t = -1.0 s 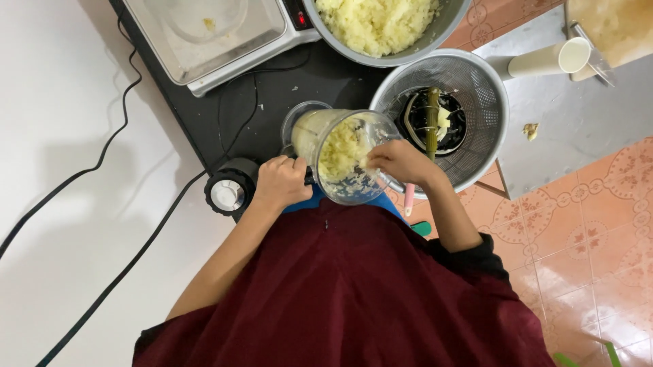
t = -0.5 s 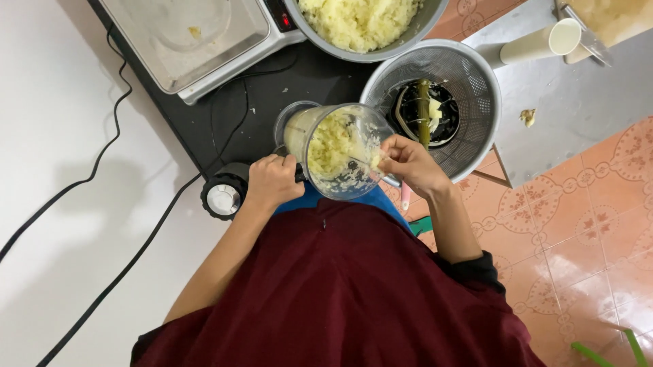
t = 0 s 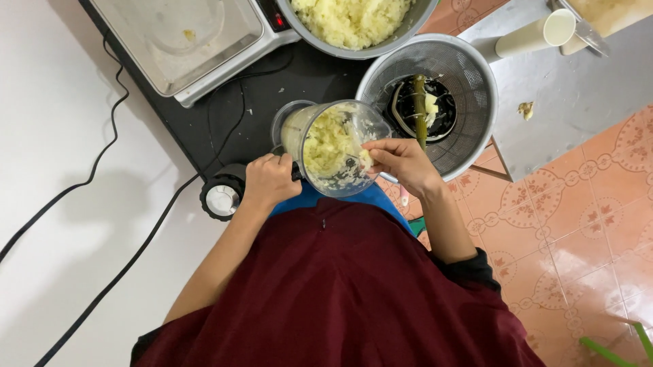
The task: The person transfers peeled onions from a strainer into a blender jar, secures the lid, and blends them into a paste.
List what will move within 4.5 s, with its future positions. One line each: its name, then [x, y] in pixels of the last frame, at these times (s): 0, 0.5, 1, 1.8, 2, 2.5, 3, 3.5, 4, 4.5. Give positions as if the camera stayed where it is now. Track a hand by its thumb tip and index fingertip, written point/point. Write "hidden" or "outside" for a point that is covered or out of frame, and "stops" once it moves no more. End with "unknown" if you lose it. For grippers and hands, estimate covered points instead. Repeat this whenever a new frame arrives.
clear blender jar with black handle: [332, 144] [332, 144] [329, 143] [333, 140] [332, 139] [333, 140] [328, 140] [333, 147] [326, 151] [321, 154]
small pale onion chunk: [365, 158] [357, 168] [357, 158] [445, 139] [429, 150] hidden hidden hidden hidden hidden
right hand: [373, 155]/[365, 148] [344, 166]/[343, 162] [354, 161]/[353, 153] [448, 142]/[446, 139] [430, 161]/[440, 146] [312, 148]/[315, 128] [335, 151]/[326, 143] [340, 160]/[338, 163] [339, 164]/[335, 158] [313, 152]/[314, 150]

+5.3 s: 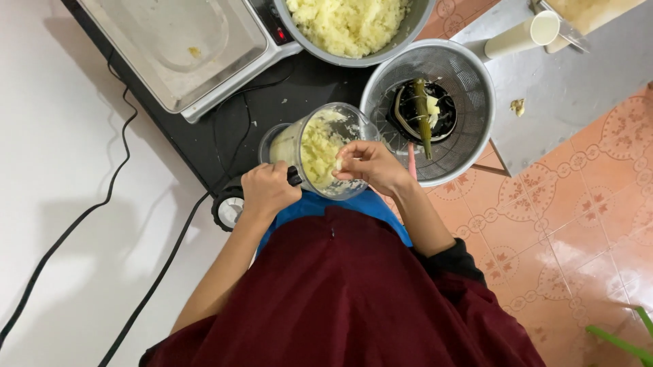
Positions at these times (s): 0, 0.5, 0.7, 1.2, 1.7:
clear blender jar with black handle: [324, 150] [321, 143] [320, 141] stops
small pale onion chunk: [338, 164] [326, 159] [326, 155] hidden hidden
right hand: [340, 164]/[335, 159] [333, 161]/[330, 159] [335, 157]/[331, 155] [376, 17]/outside [396, 166]/[413, 172]

